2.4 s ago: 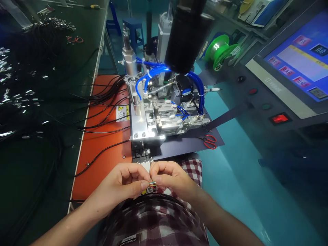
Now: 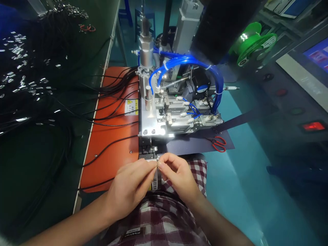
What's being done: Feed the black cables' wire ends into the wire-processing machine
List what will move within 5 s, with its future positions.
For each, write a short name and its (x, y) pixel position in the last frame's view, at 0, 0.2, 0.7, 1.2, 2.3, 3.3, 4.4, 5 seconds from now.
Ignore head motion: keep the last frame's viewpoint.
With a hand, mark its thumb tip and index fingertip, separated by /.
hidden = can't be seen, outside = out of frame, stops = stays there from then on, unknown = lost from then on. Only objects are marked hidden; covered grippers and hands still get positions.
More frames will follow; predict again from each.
black cable with colored wire ends: (88, 187) (91, 184) (95, 171) (96, 170) (98, 168) (96, 169) stops
left hand: (153, 172)/(160, 168) (152, 167)/(160, 164) (145, 153)/(154, 148) (145, 154)/(153, 148) (147, 153)/(155, 148) (146, 152)/(153, 150) stops
right hand: (157, 163)/(160, 169) (160, 160)/(163, 167) (159, 147)/(161, 152) (158, 146)/(161, 151) (159, 146)/(161, 152) (159, 145)/(159, 148) (161, 149)/(161, 153) (158, 144)/(160, 150)

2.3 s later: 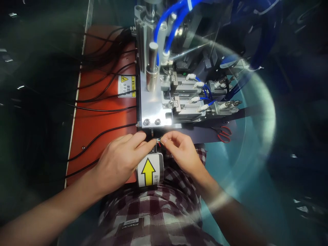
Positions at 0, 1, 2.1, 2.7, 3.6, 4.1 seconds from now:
black cable with colored wire ends: (78, 171) (77, 171) (76, 171) (78, 172) (76, 173) (69, 177)
left hand: (146, 147)/(156, 140) (145, 147)/(153, 142) (145, 148)/(152, 144) (146, 148)/(153, 143) (141, 153)/(154, 141) (115, 174)/(118, 150)

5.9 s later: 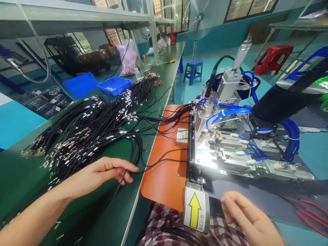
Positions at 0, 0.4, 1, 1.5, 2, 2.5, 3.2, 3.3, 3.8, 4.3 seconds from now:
black cable with colored wire ends: (125, 175) (155, 153) (154, 147) (170, 189) (162, 182) (158, 178) stops
left hand: (126, 169)/(138, 168) (151, 152)/(153, 151) (140, 144)/(138, 144) (162, 185)/(168, 176) (213, 195)/(218, 203) (210, 191)/(218, 198) (213, 189)/(209, 193) (213, 190)/(209, 193) (215, 191)/(208, 192) (216, 192)/(208, 194)
right hand: (222, 198)/(221, 210) (176, 210)/(178, 186) (198, 191)/(188, 179) (206, 204)/(204, 195) (230, 193)/(224, 196) (226, 184)/(220, 189) (220, 188)/(218, 194) (218, 189)/(218, 194) (213, 192)/(214, 193) (214, 190)/(215, 194)

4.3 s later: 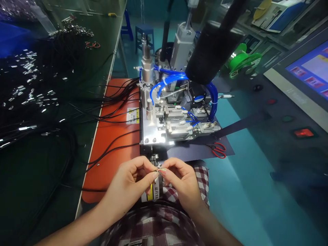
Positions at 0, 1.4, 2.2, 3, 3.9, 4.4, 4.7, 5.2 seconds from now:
left hand: (162, 172)/(156, 176) (159, 168)/(160, 171) (157, 164)/(156, 171) (157, 163)/(156, 169) (158, 168)/(156, 172) (159, 170)/(157, 173) stops
right hand: (161, 170)/(162, 173) (158, 171)/(159, 177) (157, 173)/(158, 181) (157, 175)/(158, 182) (161, 172)/(161, 177) (163, 167)/(164, 171) (162, 170)/(163, 174) (162, 169)/(163, 174)

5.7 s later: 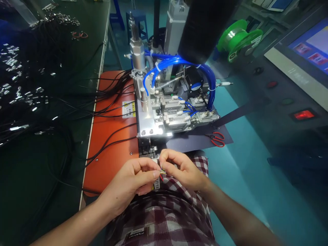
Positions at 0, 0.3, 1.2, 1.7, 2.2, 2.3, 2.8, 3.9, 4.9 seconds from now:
black cable with colored wire ends: (86, 191) (87, 190) (89, 185) (88, 187) (88, 189) (88, 189) (87, 190) (84, 191) (83, 192)
left hand: (162, 171)/(159, 175) (164, 173)/(159, 178) (159, 166)/(155, 167) (157, 164)/(154, 165) (163, 178)/(158, 178) (163, 178)/(157, 180) (156, 161)/(152, 167) stops
right hand: (161, 162)/(165, 170) (162, 165)/(167, 172) (162, 162)/(166, 171) (160, 159)/(162, 168) (162, 168)/(167, 173) (162, 169)/(167, 174) (160, 158)/(160, 163) (156, 162)/(155, 159) (158, 160)/(157, 162)

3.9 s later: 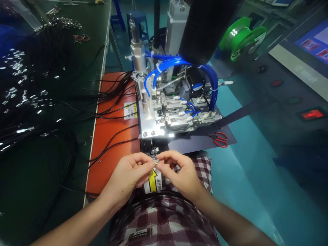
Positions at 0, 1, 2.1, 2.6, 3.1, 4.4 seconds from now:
black cable with colored wire ends: (87, 193) (86, 194) (92, 177) stops
left hand: (158, 161)/(154, 167) (159, 163)/(154, 169) (146, 153)/(153, 150) (146, 155)/(156, 149) (146, 154)/(155, 150) (147, 157)/(156, 150)
right hand: (158, 163)/(157, 160) (161, 161)/(159, 163) (160, 148)/(162, 153) stops

